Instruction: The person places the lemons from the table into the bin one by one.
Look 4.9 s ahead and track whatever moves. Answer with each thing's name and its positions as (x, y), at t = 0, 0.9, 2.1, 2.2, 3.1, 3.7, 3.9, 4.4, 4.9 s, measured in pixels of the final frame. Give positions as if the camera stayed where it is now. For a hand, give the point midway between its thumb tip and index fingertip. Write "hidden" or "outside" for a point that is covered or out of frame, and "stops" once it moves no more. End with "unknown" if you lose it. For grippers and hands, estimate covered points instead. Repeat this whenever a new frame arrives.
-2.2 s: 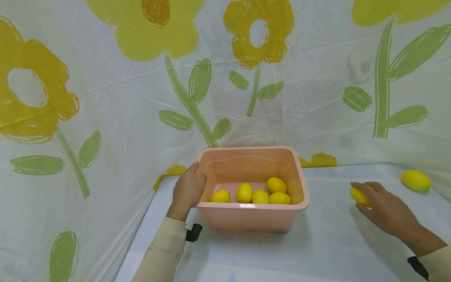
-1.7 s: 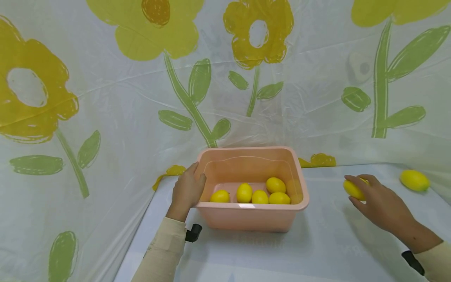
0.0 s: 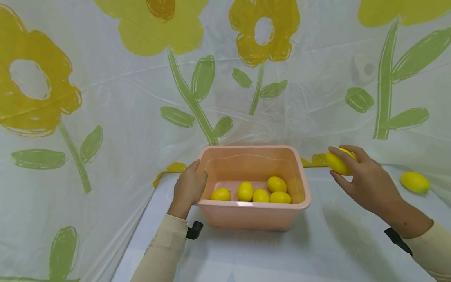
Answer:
yellow lemon: (340, 161) (310, 165) (269, 171) (267, 172) (270, 195) stops
right hand: (331, 164) (301, 169) (261, 176) (259, 177) (263, 193) (263, 192) (263, 193) (264, 199) (259, 181)

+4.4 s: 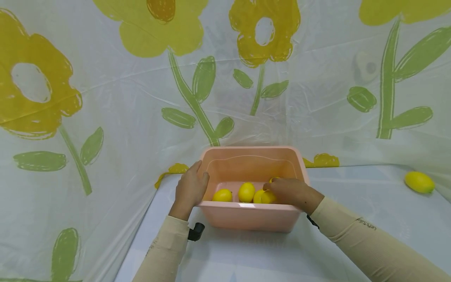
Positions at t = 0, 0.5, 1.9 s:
right hand: (265, 200) (261, 182) (350, 170)

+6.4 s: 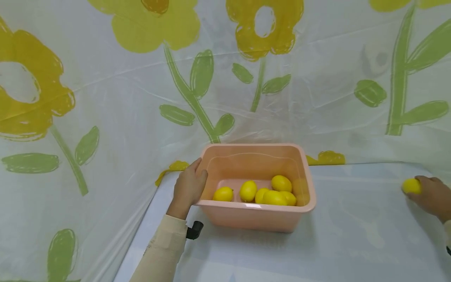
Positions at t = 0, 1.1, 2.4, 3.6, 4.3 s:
yellow lemon: (413, 187) (379, 185) (297, 166) (253, 189) (242, 197)
right hand: (417, 189) (374, 187) (293, 170) (248, 193) (253, 195)

